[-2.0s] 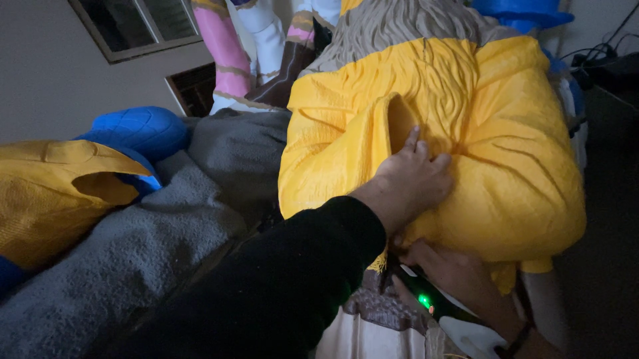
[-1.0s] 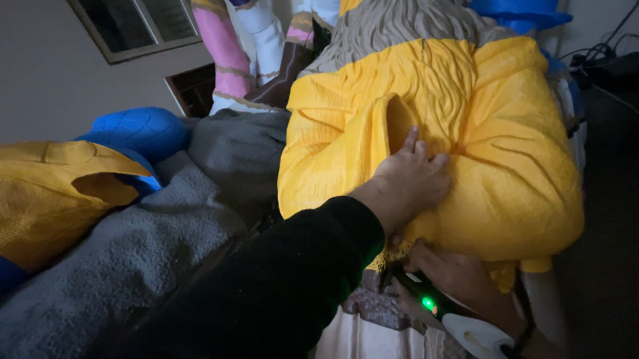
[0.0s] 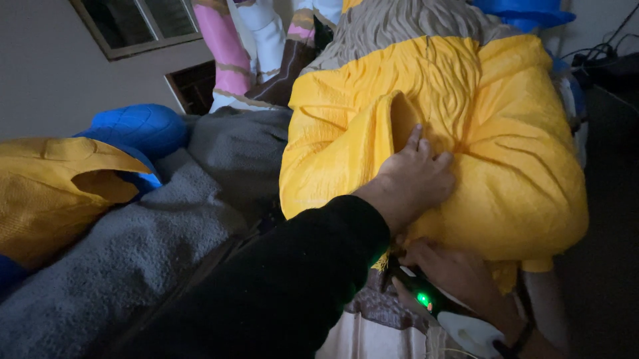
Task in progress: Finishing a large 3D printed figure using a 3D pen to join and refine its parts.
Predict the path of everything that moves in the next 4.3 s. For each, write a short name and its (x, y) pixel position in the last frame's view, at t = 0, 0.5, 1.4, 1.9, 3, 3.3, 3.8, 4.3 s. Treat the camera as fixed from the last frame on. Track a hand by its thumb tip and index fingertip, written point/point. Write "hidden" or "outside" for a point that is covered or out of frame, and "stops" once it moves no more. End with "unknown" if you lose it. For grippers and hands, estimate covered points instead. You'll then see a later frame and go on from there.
black and white 3D pen: (439, 308) (450, 312) (437, 309) (447, 313) (551, 292) (541, 278) (561, 290) (483, 325)
left hand: (436, 190)/(441, 175) (434, 190)/(441, 176) (437, 191)/(445, 176) (436, 190)/(442, 174) (432, 204)/(432, 182) (425, 211)/(436, 181) (403, 150)/(397, 145) (396, 127)/(391, 118)
right hand: (399, 282)/(406, 259) (423, 278)/(420, 258) (410, 270)/(414, 258) (415, 277)/(419, 260) (481, 258)/(493, 255) (475, 253)/(489, 246) (490, 258)/(497, 250) (425, 291)/(438, 281)

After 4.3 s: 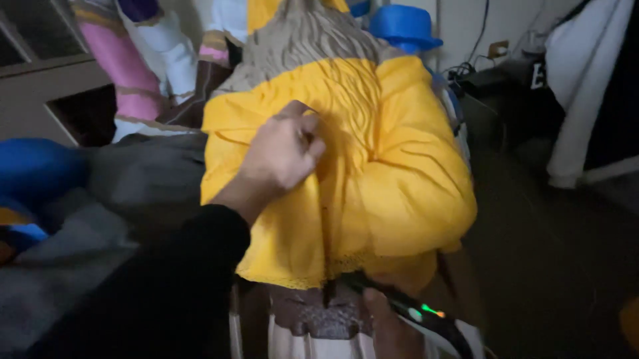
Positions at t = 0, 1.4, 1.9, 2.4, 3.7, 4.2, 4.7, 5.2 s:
black and white 3D pen: (417, 311) (390, 326) (389, 331) (387, 335) (377, 338) (381, 339) (385, 338) (385, 331)
left hand: (320, 146)/(314, 138) (311, 141)/(307, 135) stops
right hand: (367, 292)/(377, 280) (340, 300)/(347, 292) (339, 297)/(348, 292) (334, 301)/(344, 297) (328, 301)/(339, 298) (331, 308)/(343, 303) (335, 302)/(344, 298) (338, 292)/(344, 287)

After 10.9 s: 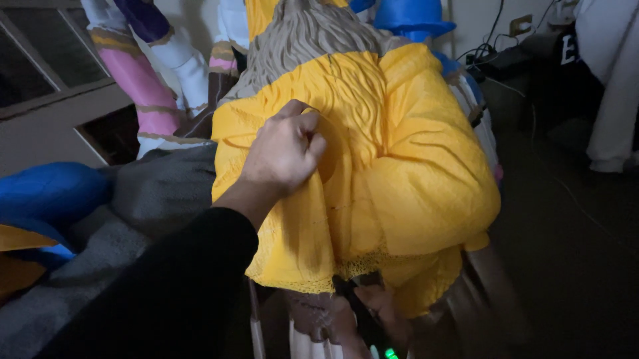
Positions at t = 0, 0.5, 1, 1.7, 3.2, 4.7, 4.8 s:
black and white 3D pen: hidden (469, 216) (470, 199) (464, 187) (496, 332) (473, 323) (473, 321)
left hand: (318, 140)/(310, 138) (326, 147)/(296, 109) (350, 266)/(310, 205) (371, 265)/(362, 252) (287, 172)/(290, 128) (358, 227)/(351, 160) (360, 227)/(355, 158)

